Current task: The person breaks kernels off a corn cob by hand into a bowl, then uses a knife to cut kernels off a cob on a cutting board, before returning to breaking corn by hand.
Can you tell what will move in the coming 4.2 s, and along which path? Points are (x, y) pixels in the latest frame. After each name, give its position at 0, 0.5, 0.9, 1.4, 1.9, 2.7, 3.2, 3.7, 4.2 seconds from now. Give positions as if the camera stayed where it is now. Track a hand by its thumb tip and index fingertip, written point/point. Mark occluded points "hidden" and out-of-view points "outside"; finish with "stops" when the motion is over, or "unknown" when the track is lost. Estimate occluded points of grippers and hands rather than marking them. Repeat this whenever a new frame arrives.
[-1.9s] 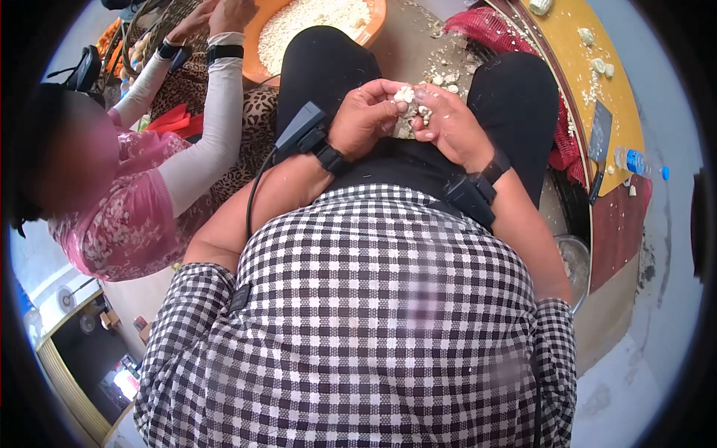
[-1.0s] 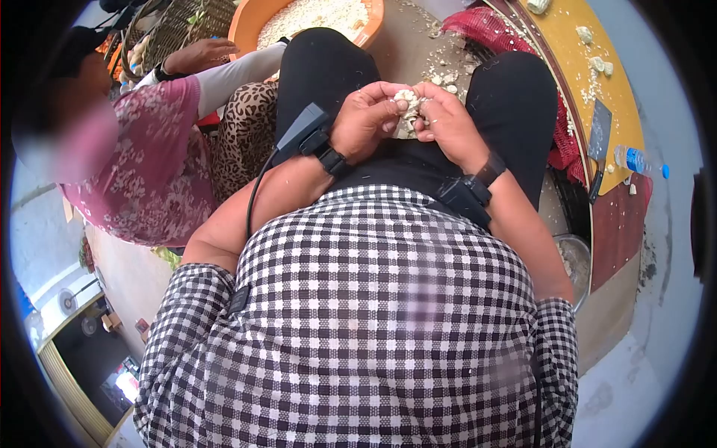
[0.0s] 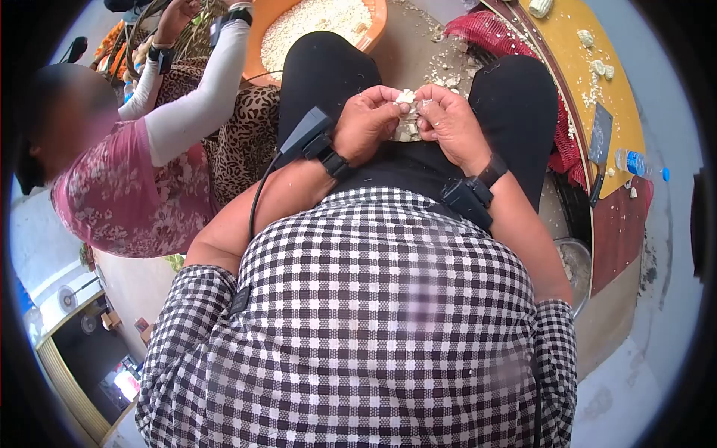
small white corn cob piece: (406, 97) (403, 94) (402, 95) (402, 101) (400, 93) (396, 101) (399, 106) (396, 117) (401, 103)
left hand: (405, 103)/(406, 97) (399, 99)/(400, 100) (399, 101)/(399, 100) (401, 105)/(397, 105) (398, 98)/(400, 97) (408, 109)/(407, 107) (409, 116)/(408, 110) (402, 129)/(404, 125) (403, 116)/(408, 108)
right hand: (417, 102)/(412, 102) (414, 105)/(411, 104) (415, 103)/(410, 102) (412, 109)/(409, 111) (418, 102)/(410, 103) (414, 106)/(411, 111) (414, 108)/(410, 116) (420, 116)/(418, 125) (424, 101)/(422, 109)

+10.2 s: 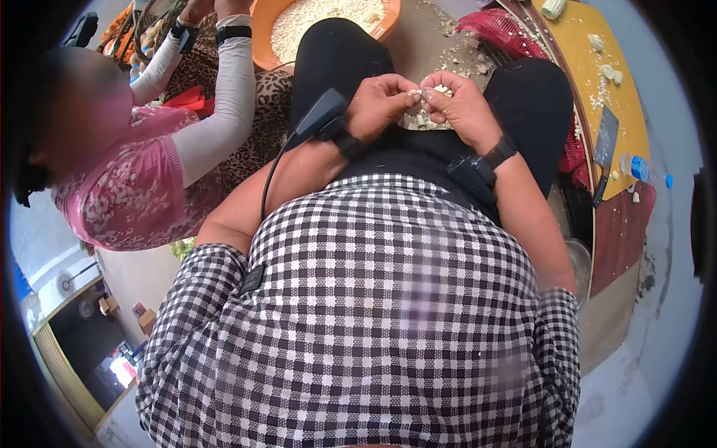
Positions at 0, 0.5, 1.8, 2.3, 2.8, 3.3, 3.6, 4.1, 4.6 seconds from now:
right hand: (422, 91)/(422, 88) (420, 91)/(421, 89) (422, 101)/(422, 97) (420, 102)/(423, 98) (418, 96)/(421, 100) (428, 84)/(427, 94) (436, 79)/(433, 84) (428, 82)/(429, 87) (426, 82)/(421, 87)

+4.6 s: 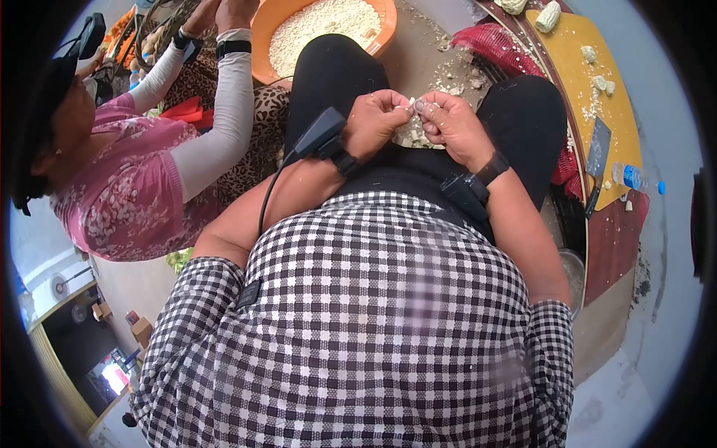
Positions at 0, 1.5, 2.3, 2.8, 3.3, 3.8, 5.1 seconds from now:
small white corn cob piece: (411, 103) (417, 113) (453, 128) (495, 161) (489, 164) (484, 142) (479, 143)
handful of white corn kernels: hidden (443, 114) (483, 155) (506, 182) hidden hidden hidden
left hand: (410, 108)/(408, 110) (410, 119)/(410, 122) (447, 130)/(446, 132) (484, 163)/(481, 167) (506, 151)/(504, 156) (488, 126)/(494, 136) (488, 133)/(488, 138)
right hand: (420, 103)/(415, 108) (425, 115)/(424, 114) (460, 126)/(459, 130) (496, 174)/(500, 173) (575, 236)/(576, 241) (535, 312)/(538, 310) (492, 302)/(491, 300)

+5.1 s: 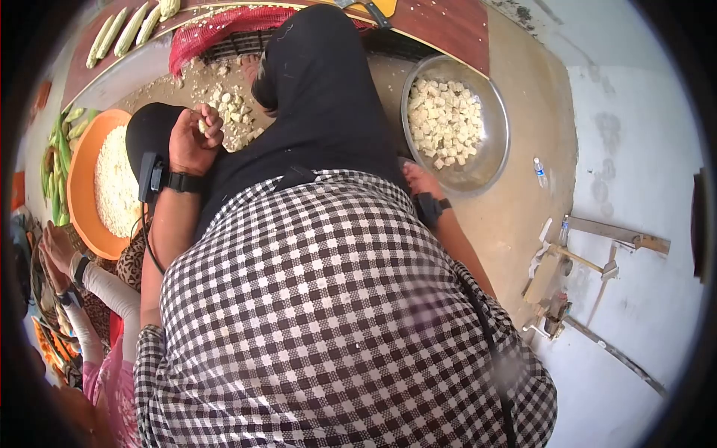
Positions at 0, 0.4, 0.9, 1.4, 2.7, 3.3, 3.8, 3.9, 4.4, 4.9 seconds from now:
small white corn cob piece: (204, 124) (201, 129) (180, 130) hidden hidden hidden hidden hidden hidden hidden
left hand: (200, 111)/(203, 114) (191, 111)/(199, 117) (183, 122)/(189, 123) (155, 117)/(164, 113) (189, 124)/(197, 121) (193, 122)/(199, 118) (168, 125)/(181, 124) (158, 129)/(173, 123) (167, 128)/(176, 118) (163, 140)/(171, 127)
right hand: (406, 166)/(403, 167) (404, 164)/(401, 162) (413, 103)/(409, 99) (180, 104)/(170, 131) (432, 83)/(435, 87) (493, 115)/(486, 114) (393, 110)/(386, 106) (393, 114)/(386, 108) (413, 101)/(409, 94) (490, 133)/(482, 120)

